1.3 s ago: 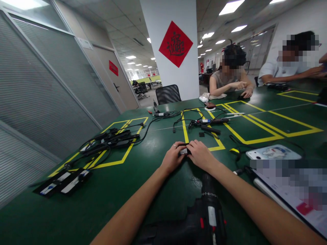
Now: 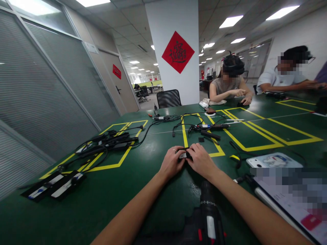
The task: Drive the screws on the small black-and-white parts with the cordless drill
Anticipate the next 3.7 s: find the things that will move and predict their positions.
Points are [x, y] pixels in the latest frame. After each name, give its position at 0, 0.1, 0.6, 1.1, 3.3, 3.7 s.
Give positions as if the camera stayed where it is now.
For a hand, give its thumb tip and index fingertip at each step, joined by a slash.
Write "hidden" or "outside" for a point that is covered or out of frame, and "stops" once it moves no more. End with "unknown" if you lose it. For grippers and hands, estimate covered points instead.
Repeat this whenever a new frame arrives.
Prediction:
small white block part: [183, 156] [184, 156] [185, 157] hidden [177, 161] [171, 157]
small black holder bracket: [185, 152] [186, 152] [186, 152] [185, 155] [63, 220] [63, 220]
left hand: [186, 158]/[187, 152] [186, 158]/[187, 152] [188, 160]/[189, 152] [187, 160]/[187, 151] [134, 181]/[130, 162] [172, 164]/[168, 159]
right hand: [189, 158]/[188, 153] [188, 158]/[187, 153] [190, 154]/[187, 152] [187, 153]/[184, 149] [184, 161]/[182, 158] [189, 160]/[185, 154]

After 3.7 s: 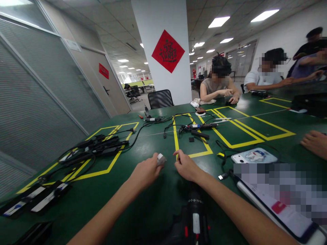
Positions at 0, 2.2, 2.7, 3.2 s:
small white block part: [160, 160] hidden hidden [29, 237]
small black holder bracket: [35, 233] [35, 233] [37, 237] [39, 240]
right hand: [178, 161]/[174, 156] [176, 162]/[170, 158] [173, 163]/[169, 159] [169, 166]/[164, 162]

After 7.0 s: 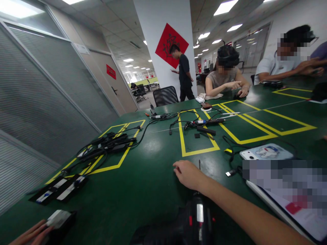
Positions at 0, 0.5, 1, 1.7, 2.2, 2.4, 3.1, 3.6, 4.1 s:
black and red cordless drill: [193, 220] [193, 220] [193, 220] [193, 220] [193, 220] [193, 220] [196, 227] [156, 225] [109, 213]
small white block part: hidden hidden [105, 197] [174, 161] [174, 161] [175, 161] [179, 161] stops
small black holder bracket: hidden hidden [107, 200] [177, 156] [177, 156] [178, 156] [180, 156] stops
right hand: [176, 169]/[173, 167] [176, 170]/[173, 167] [175, 170]/[172, 167] [179, 159]/[179, 151] [178, 159]/[180, 152] [180, 158]/[181, 150] [189, 151]/[184, 150] [209, 143]/[202, 139] [194, 152]/[189, 148]

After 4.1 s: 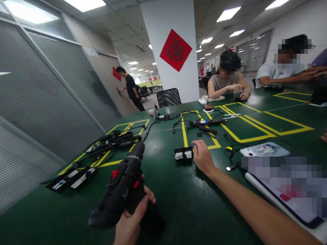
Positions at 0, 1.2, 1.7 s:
black and red cordless drill: [125, 191] [140, 188] [131, 198]
left hand: [149, 193]/[141, 177] [158, 208]/[155, 182] [147, 214]/[146, 187]
right hand: [197, 147]/[192, 143] [190, 144]/[190, 138] [183, 155]/[183, 144]

